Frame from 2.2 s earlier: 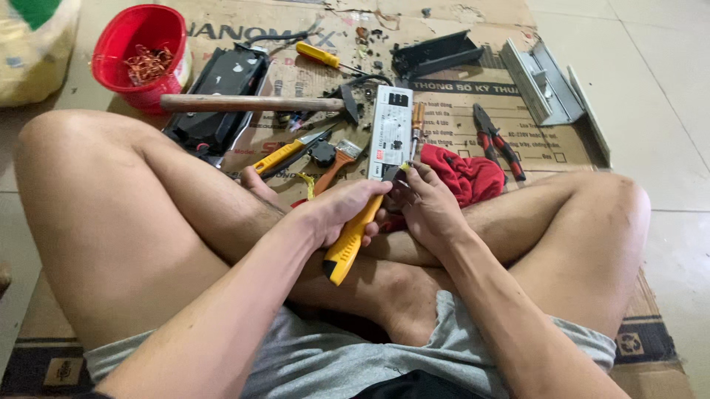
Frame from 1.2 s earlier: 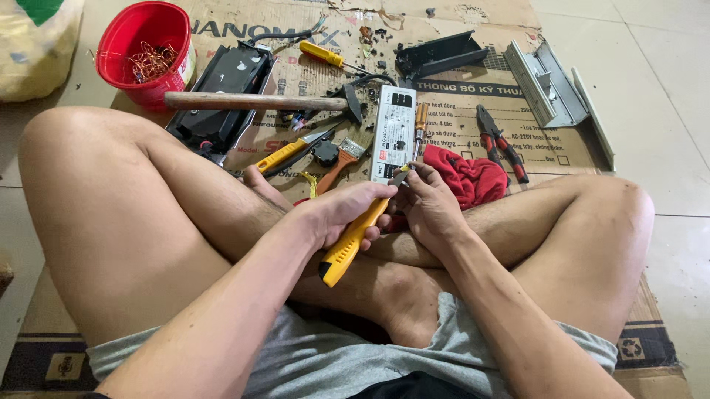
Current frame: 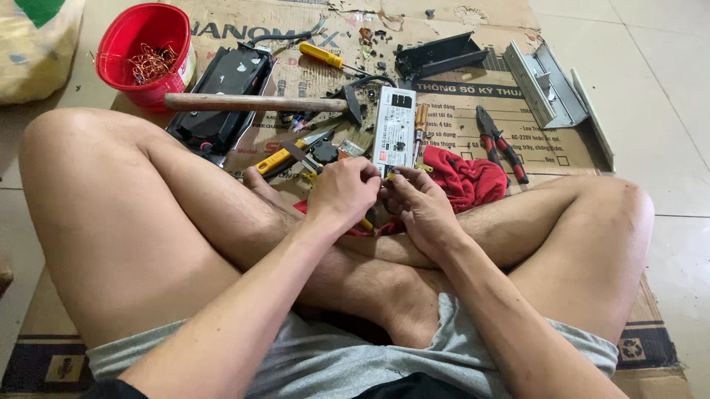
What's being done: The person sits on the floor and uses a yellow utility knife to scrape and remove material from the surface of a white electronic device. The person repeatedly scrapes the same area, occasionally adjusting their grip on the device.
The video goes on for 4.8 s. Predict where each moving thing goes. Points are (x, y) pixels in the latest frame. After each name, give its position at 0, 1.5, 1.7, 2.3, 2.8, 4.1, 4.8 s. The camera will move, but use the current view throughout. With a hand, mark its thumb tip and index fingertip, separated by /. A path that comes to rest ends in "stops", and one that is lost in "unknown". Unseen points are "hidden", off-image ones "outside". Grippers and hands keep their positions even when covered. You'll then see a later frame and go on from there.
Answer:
left hand: (379, 182)/(378, 185) (374, 182)/(367, 191) (375, 179)/(369, 187) (379, 185)/(377, 194) (370, 181)/(370, 192) (344, 181)/(326, 177) (354, 167)/(360, 161)
right hand: (395, 176)/(395, 167) (384, 183)/(380, 175) (385, 180)/(379, 174) (387, 182)/(383, 175) (397, 176)/(388, 179) (395, 174)/(394, 168) (410, 162)/(402, 160)

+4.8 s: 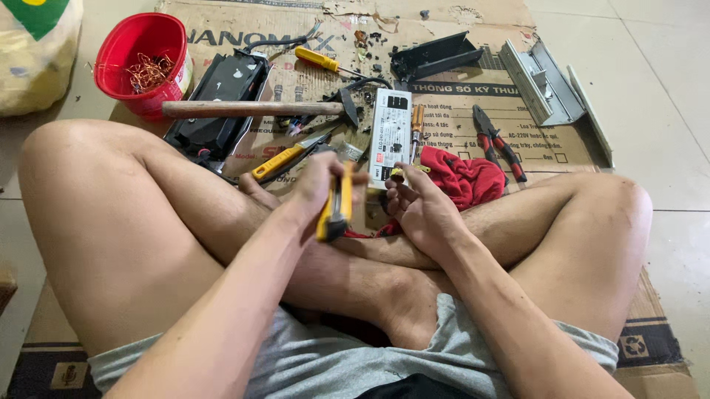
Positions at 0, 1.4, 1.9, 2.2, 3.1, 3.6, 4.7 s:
large yellow and black utility knife: (338, 199) (360, 249) (344, 233) (357, 249) (355, 261) (356, 247) (354, 250)
small yellow-taped transformer: (397, 174) (409, 181) (401, 191) (405, 184) stops
left hand: (350, 171)/(356, 165) (398, 196)/(398, 216) (360, 175)/(371, 187) (394, 196)/(397, 213) (388, 204)/(393, 225) (395, 200)/(396, 221) (396, 202)/(394, 226)
right hand: (406, 165)/(398, 162) (417, 178)/(399, 175) (406, 182)/(391, 184) (414, 181)/(401, 181) (410, 180)/(399, 180) (413, 180)/(395, 180) (409, 180)/(392, 180)

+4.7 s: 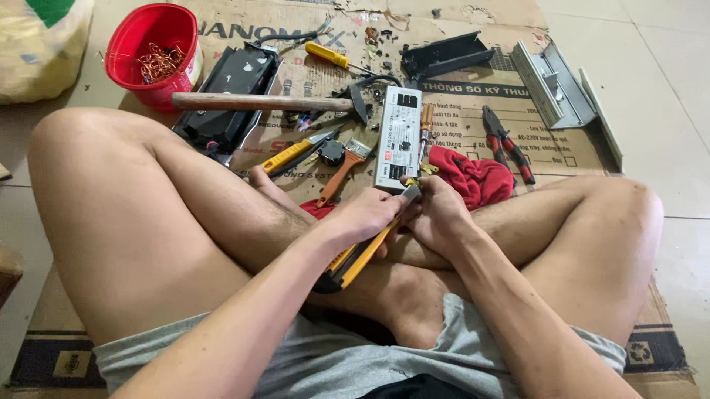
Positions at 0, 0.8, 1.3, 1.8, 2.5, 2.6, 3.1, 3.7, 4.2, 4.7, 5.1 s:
large yellow and black utility knife: (364, 247) (364, 247) (370, 247) (360, 243) (361, 243) (364, 243) (350, 222) (352, 240) (353, 240) (327, 213) (325, 183)
left hand: (407, 200)/(404, 224) (404, 198)/(402, 223) (402, 193)/(400, 226) (403, 187)/(402, 209) (403, 191)/(401, 213) (404, 194)/(402, 219) (356, 158)/(369, 181) (402, 196)/(400, 217) (401, 197)/(400, 217) (338, 147)/(347, 167) (341, 153)/(314, 143)

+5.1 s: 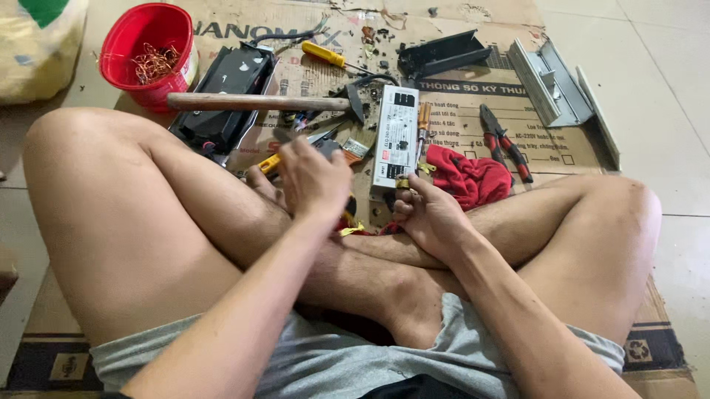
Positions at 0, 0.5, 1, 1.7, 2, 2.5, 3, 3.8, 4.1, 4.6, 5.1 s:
left hand: (338, 152)/(311, 143) (389, 186)/(388, 189) (389, 192)/(387, 196) (379, 172)/(380, 184) (389, 187)/(391, 190) (390, 195)/(385, 205) (373, 175)/(373, 186) (382, 184)/(385, 184) (385, 189)/(384, 192) (382, 186)/(378, 198) (394, 188)/(392, 175)
right hand: (406, 172)/(402, 182) (403, 175)/(397, 180) (397, 182)/(396, 183) (401, 184)/(391, 185) (402, 180)/(396, 188) (391, 190)/(387, 190) (405, 183)/(395, 184) (393, 180)/(393, 169) (389, 187)/(389, 176) (393, 189)/(388, 187) (408, 178)/(393, 183)

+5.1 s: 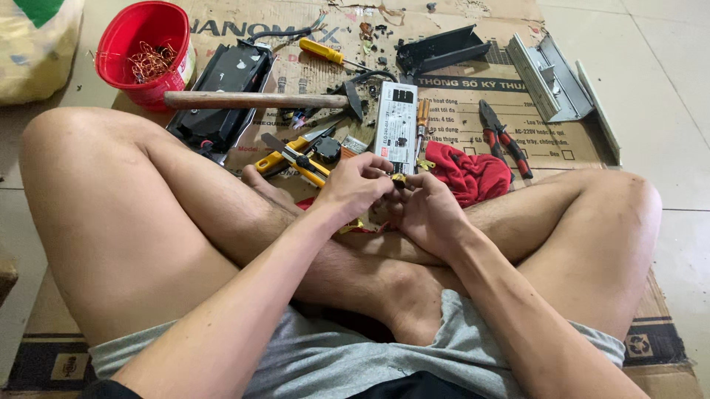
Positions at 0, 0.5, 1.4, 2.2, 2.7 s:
small yellow-taped transformer: (398, 178) (390, 174) (387, 177) (388, 177) (382, 181)
left hand: (393, 185)/(391, 172) (388, 173)/(395, 166) (379, 178)/(391, 170) (381, 179)/(390, 171) (376, 184)/(388, 176)
right hand: (407, 174)/(392, 180) (395, 174)/(394, 175) (394, 173)/(395, 177) (391, 181)/(393, 175) (380, 192)/(383, 185)

